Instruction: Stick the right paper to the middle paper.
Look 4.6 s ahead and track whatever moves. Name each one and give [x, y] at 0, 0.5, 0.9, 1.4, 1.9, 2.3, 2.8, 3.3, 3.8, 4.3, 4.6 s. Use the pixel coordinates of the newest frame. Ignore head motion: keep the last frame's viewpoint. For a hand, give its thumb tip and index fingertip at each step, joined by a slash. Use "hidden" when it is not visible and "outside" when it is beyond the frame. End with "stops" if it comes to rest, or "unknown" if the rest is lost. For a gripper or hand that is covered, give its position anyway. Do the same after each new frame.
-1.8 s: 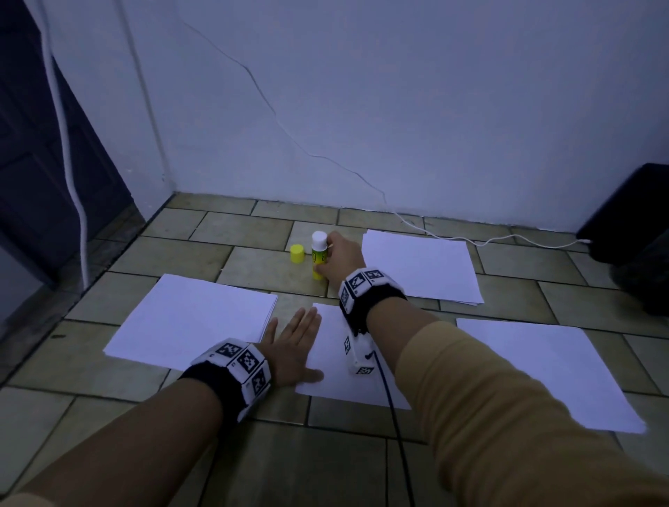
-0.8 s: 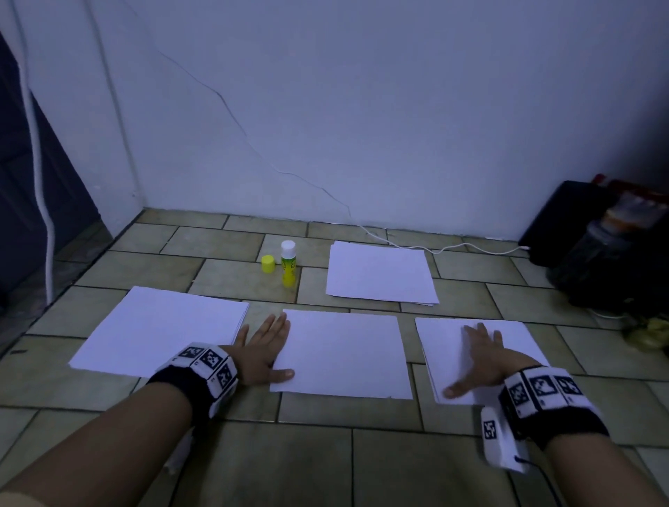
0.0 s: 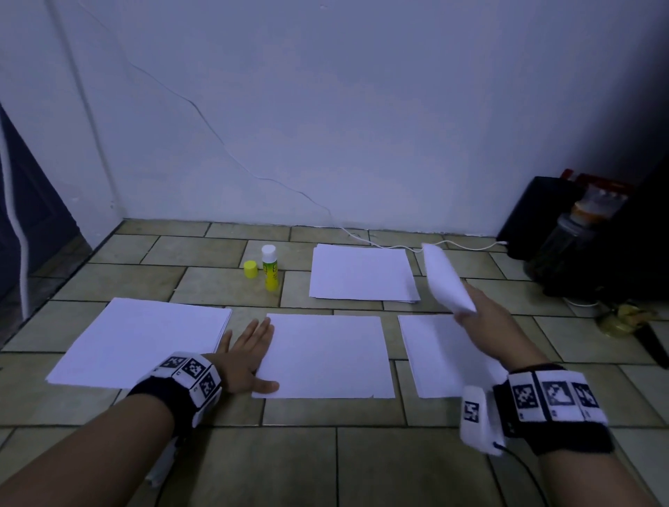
white paper sheet: [452, 284] [321, 341] [326, 345] [326, 347] [327, 345] [327, 346] [327, 346] [326, 350] stops
left hand: [279, 387]/[269, 326] [283, 387]/[267, 326] [285, 389]/[269, 325] [284, 387]/[268, 326] [282, 385]/[268, 326] [288, 388]/[268, 325] [284, 385]/[268, 325] [283, 384]/[266, 322] [263, 407]/[260, 311] [278, 377]/[281, 323] [273, 393]/[275, 318]
right hand: [458, 310]/[455, 283] [307, 356]/[324, 324] [298, 346]/[326, 326] [297, 349]/[327, 327] [300, 345]/[329, 325] [297, 347]/[327, 326] [299, 345]/[329, 326] [281, 355]/[307, 340] [291, 356]/[305, 346] [312, 368]/[308, 341] [312, 364]/[312, 338]

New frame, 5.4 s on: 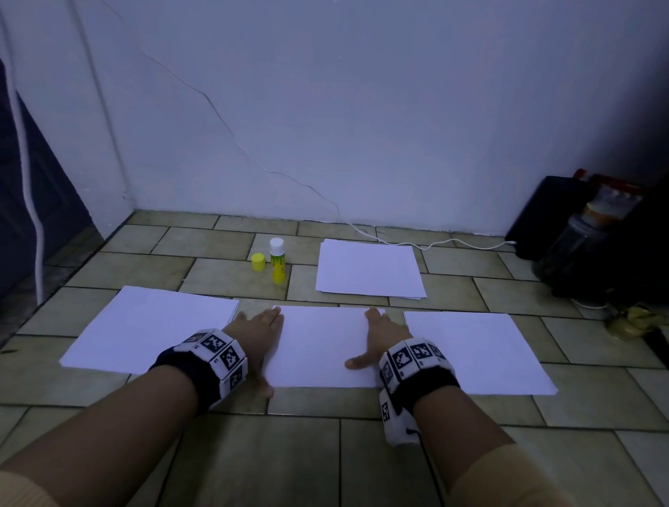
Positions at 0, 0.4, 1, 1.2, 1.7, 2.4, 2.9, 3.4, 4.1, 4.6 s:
white paper sheet: [329, 345] [317, 361] [328, 368] [327, 367] [326, 369] [330, 358] [329, 356] [328, 356] [327, 381] [328, 372]
left hand: [270, 391]/[281, 308] [302, 354]/[299, 327] [291, 381]/[281, 312] [291, 382]/[280, 314] [289, 374]/[279, 320] [285, 387]/[276, 316] [286, 387]/[274, 319] [283, 392]/[275, 320] [296, 377]/[304, 324] [299, 383]/[292, 310]
right hand: [344, 363]/[371, 309] [347, 348]/[346, 330] [290, 372]/[295, 322] [289, 367]/[284, 320] [332, 347]/[340, 311] [301, 363]/[297, 329] [324, 346]/[316, 318] [356, 349]/[374, 313] [316, 348]/[313, 321] [333, 347]/[333, 315]

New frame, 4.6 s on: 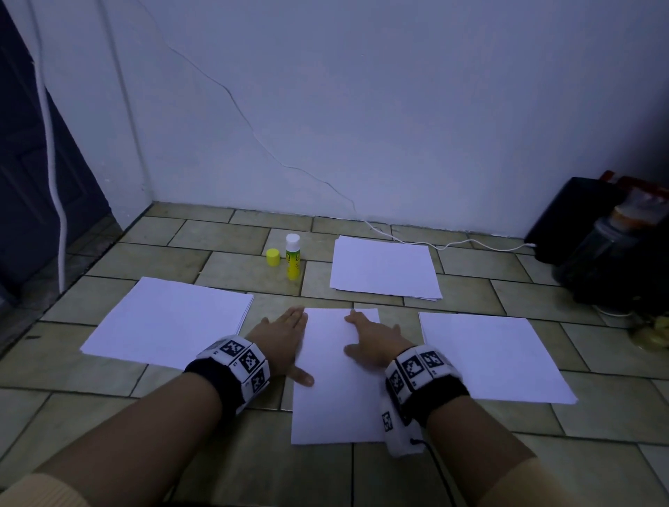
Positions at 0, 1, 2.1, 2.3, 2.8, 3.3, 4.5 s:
white paper sheet: [341, 371] [336, 349] [342, 346] [343, 342] [390, 268] [381, 265] [384, 266]
left hand: [311, 381]/[305, 307] [306, 356]/[302, 319] [305, 379]/[293, 308] [306, 376]/[291, 308] [311, 369]/[291, 307] [310, 360]/[291, 308] [317, 369]/[291, 309]
right hand: [346, 346]/[346, 314] [361, 388]/[356, 317] [376, 345]/[383, 314] [379, 361]/[374, 340] [435, 290]/[429, 267] [420, 281]/[410, 266] [419, 274]/[424, 272]

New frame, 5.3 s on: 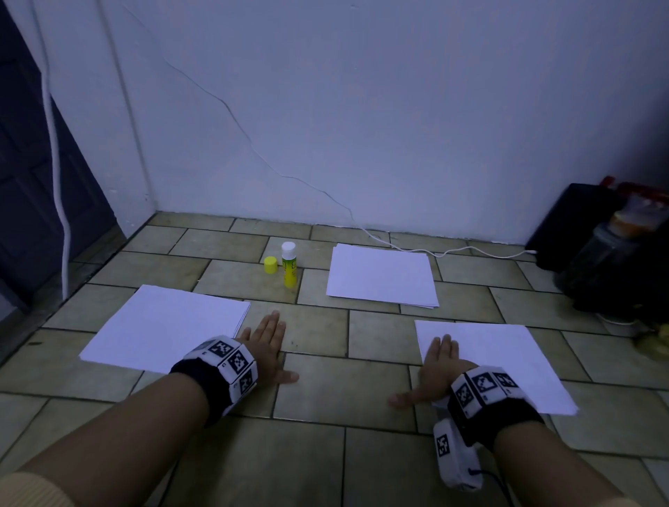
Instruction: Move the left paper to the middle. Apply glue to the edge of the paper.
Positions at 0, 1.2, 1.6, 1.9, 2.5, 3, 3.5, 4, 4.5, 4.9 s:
yellow glue stick: [290, 266] [290, 266] [290, 266] [290, 266] [290, 266] [288, 264] [318, 273] [367, 296] [378, 333] [393, 327]
white paper sheet: [168, 329] [165, 327] [283, 333] [301, 351] [306, 350] [308, 353] [310, 348] [318, 352] [318, 352] [318, 364]
left hand: [296, 373]/[280, 319] [191, 323]/[190, 309] [318, 357]/[307, 328] [357, 370]/[321, 347] [321, 385]/[325, 344] [322, 386]/[326, 344] [325, 382]/[330, 339] [350, 382]/[338, 340] [347, 376]/[337, 337] [308, 366]/[333, 336]
right hand: [390, 399]/[442, 338] [393, 420]/[440, 337] [395, 382]/[444, 329] [408, 337]/[446, 351] [347, 284]/[356, 287] [284, 273]/[296, 261] [319, 274]/[319, 263] [360, 298]/[367, 285] [367, 338]/[374, 321] [386, 331]/[392, 313]

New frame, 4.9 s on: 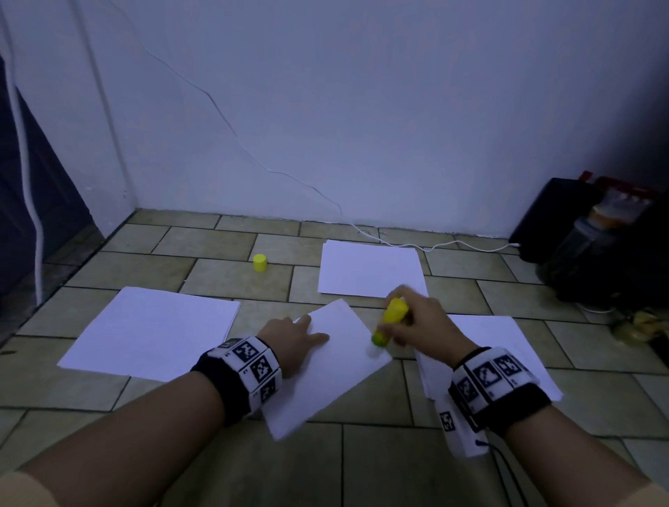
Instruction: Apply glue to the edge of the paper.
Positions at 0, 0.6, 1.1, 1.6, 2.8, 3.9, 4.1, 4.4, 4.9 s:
yellow glue stick: [389, 323] [352, 286] [325, 289] [379, 337] [360, 302] [368, 293] [342, 285] [319, 291] [383, 327]
white paper sheet: [314, 362] [320, 370] [319, 357] [321, 357] [311, 359] [331, 374] [339, 366] stops
left hand: [303, 364]/[327, 334] [309, 358]/[299, 324] [309, 352]/[307, 320] [313, 352]/[310, 316] [319, 357]/[325, 332] [301, 357]/[309, 326] [309, 362]/[306, 327] [312, 362]/[302, 326] [311, 364]/[300, 326]
right hand: [380, 326]/[387, 309] [344, 285]/[355, 280] [320, 296]/[324, 283] [375, 345]/[374, 336] [354, 304]/[360, 296] [360, 290]/[371, 287] [333, 284]/[344, 279] [315, 294]/[321, 284] [379, 331]/[378, 323]

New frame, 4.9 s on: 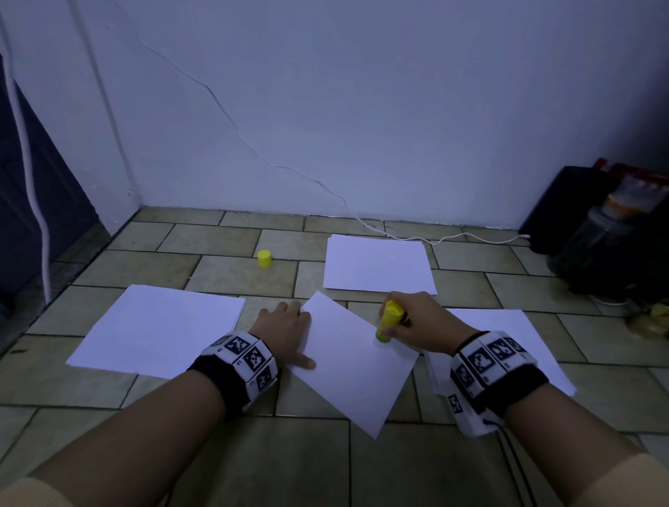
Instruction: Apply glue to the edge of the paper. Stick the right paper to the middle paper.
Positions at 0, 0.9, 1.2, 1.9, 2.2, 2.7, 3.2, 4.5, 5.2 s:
yellow glue stick: [389, 322] [365, 268] [303, 267] [285, 264] stops
white paper sheet: [347, 358] [339, 348] [341, 345] [341, 345] [341, 345] [341, 345] [341, 345] [341, 345] hidden
white paper sheet: [492, 350] [492, 350] [492, 350] [492, 350] [492, 350] [488, 351] [464, 280] [338, 327] [340, 332]
left hand: [316, 360]/[305, 321] [294, 360]/[292, 316] [294, 358]/[289, 314] [294, 358]/[289, 314] [297, 360]/[291, 314] [301, 371]/[289, 315] [302, 371]/[288, 315] [307, 370]/[288, 315] [310, 374]/[289, 315]
right hand: [385, 326]/[384, 318] [369, 257]/[360, 264] [293, 275]/[303, 269] [287, 279]/[309, 272] [372, 308]/[397, 307] [441, 387]/[475, 318] [463, 313]/[475, 281] [316, 325]/[340, 299] [316, 335]/[344, 325]

